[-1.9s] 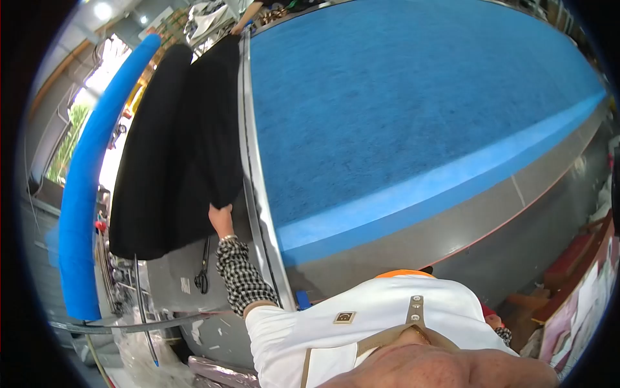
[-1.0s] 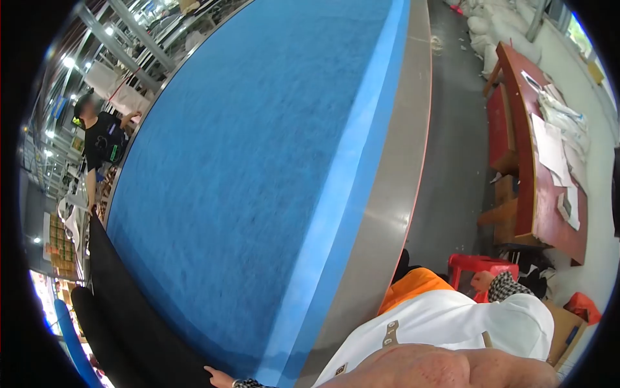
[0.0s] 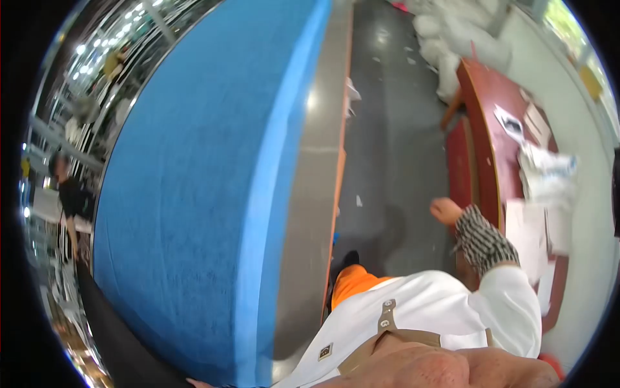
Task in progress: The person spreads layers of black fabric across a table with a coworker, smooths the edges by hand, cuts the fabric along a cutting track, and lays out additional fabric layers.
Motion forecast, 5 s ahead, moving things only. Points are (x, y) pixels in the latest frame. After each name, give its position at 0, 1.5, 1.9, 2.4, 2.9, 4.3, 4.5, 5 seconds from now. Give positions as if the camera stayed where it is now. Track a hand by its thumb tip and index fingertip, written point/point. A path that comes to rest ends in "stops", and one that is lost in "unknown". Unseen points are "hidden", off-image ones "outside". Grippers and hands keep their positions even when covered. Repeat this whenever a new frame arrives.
black fabric sheet: (118, 344) outside outside outside outside outside outside outside
left hand: (186, 370)/(191, 377) (259, 10)/(260, 21) outside outside outside outside outside outside
right hand: (433, 210)/(434, 208) (431, 31)/(432, 33) outside outside outside outside outside outside

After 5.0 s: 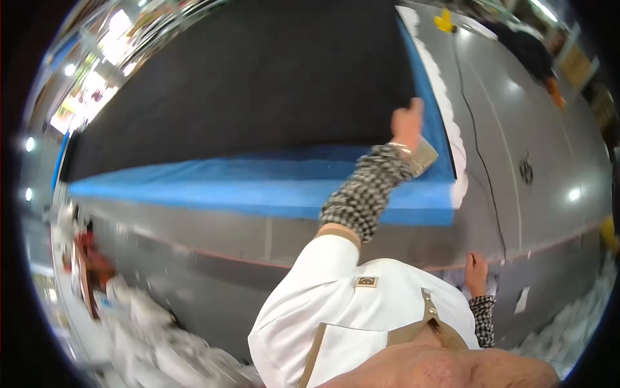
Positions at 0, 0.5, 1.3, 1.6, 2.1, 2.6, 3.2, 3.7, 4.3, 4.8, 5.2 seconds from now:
black fabric sheet: (262, 87) (291, 94) (348, 81) (345, 82) (248, 98) (288, 115) (300, 103) (287, 110) (306, 138) (313, 130) (318, 131)
tape-wrapped brick weight: (420, 156) (429, 149) (446, 133) (461, 151) (465, 159) stops
left hand: (418, 100)/(417, 122) (443, 95)/(438, 97) (339, 95)/(346, 94) (343, 107)/(348, 104) (403, 122)/(396, 124) (391, 185)/(389, 189) (326, 177)/(330, 178) (327, 170)/(332, 173) (341, 172)/(361, 187) (298, 158)/(302, 159) (245, 171)/(251, 175)
right hand: (471, 255)/(470, 255) (410, 147)/(410, 132) (438, 157)/(448, 129) (451, 176)/(469, 155) (434, 140)/(435, 132) (422, 129)/(418, 129) (416, 139)/(421, 120) (430, 130)/(428, 127) (488, 125)/(486, 116) (484, 146)/(482, 137) (439, 191)/(434, 183)

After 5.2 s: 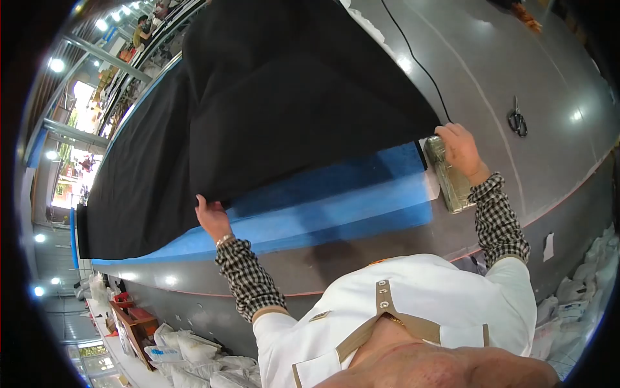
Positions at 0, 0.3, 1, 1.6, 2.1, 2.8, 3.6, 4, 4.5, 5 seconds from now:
black fabric sheet: (252, 116) (239, 125) (233, 117) (231, 116) (232, 108) (246, 104) (244, 112) (254, 107) (250, 109) (260, 130)
left hand: (199, 196)/(208, 198) (215, 209)/(219, 211) (227, 213)/(228, 215) (228, 213)/(230, 216) (227, 209)/(230, 213) (230, 209)/(232, 209) (225, 206)/(227, 207) (212, 199)/(212, 201) (224, 205)/(224, 208) (227, 205)/(231, 208)
right hand: (449, 139)/(438, 130) (429, 140)/(422, 135) (415, 118)/(414, 129) (422, 124)/(424, 112) (426, 132)/(420, 125) (426, 116)/(432, 111) (432, 108)/(435, 111) (434, 135)/(436, 138) (426, 133)/(430, 133) (428, 141)/(430, 134)

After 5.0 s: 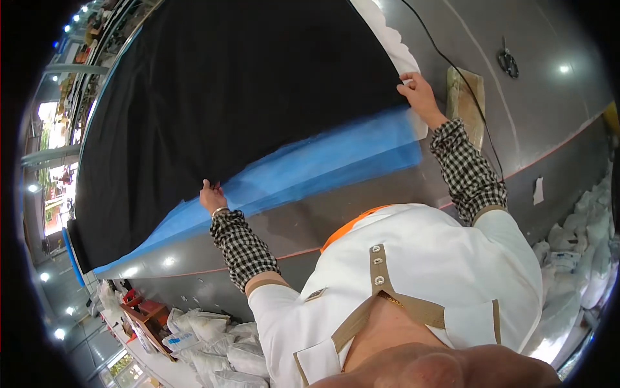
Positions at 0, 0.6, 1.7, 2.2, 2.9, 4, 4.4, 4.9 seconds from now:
black fabric sheet: (223, 97) (233, 95) (221, 93) (255, 85) stops
left hand: (203, 179)/(208, 180) (208, 178)/(212, 183) (383, 122)/(382, 102) (329, 86)/(329, 70) (327, 83)/(323, 66) (331, 90)/(331, 81) stops
right hand: (399, 88)/(402, 80) (400, 91)/(399, 87) (399, 91)/(381, 82) (401, 92)/(381, 82) (397, 91)/(377, 81) (343, 60)/(340, 55) (354, 71)/(345, 60) (397, 77)/(399, 58)

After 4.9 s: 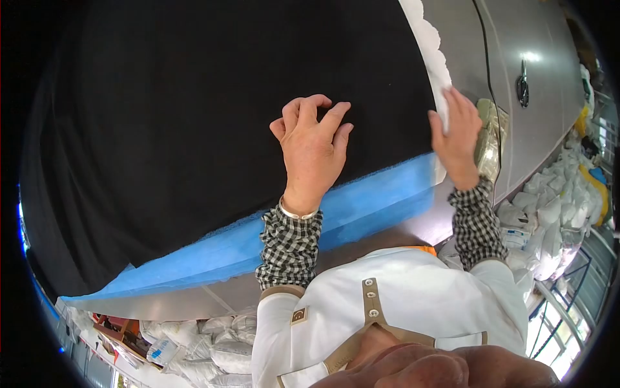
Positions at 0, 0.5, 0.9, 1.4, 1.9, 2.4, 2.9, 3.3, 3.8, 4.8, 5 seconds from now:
tape-wrapped brick weight: (490, 139) (490, 139) (480, 159) (441, 95) (368, 98) (414, 66) (404, 59) (428, 46) stops
left hand: (347, 126)/(347, 107) (351, 129)/(352, 110) (355, 131)/(354, 111) (301, 116)/(286, 97) (311, 117)/(290, 96) (230, 222)/(201, 227) (214, 275)/(199, 277) (236, 295)/(218, 291) (183, 289)/(183, 284) (132, 304)/(133, 303) (99, 299)/(99, 295)
right hand: (434, 114)/(447, 89) (472, 150)/(508, 138) (475, 162)/(501, 142) (436, 156)/(492, 75) (355, 136)/(382, 63) (394, 86)/(429, 31) (385, 97)/(402, 56) (201, 272)/(180, 270) (143, 275)/(132, 270) (80, 256)/(75, 249) (75, 254)/(70, 249)

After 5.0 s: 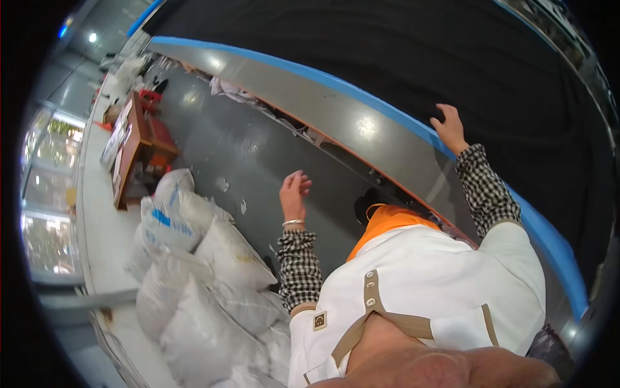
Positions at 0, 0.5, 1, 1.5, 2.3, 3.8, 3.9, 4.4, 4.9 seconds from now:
black fabric sheet: (417, 58) outside outside outside outside outside outside outside outside
left hand: (297, 174)/(302, 172) (287, 88)/(296, 92) outside outside outside outside outside outside outside
right hand: (433, 119)/(438, 105) (394, 19)/(397, 18) outside outside outside (474, 6)/(468, 9) (466, 5)/(462, 9) outside outside

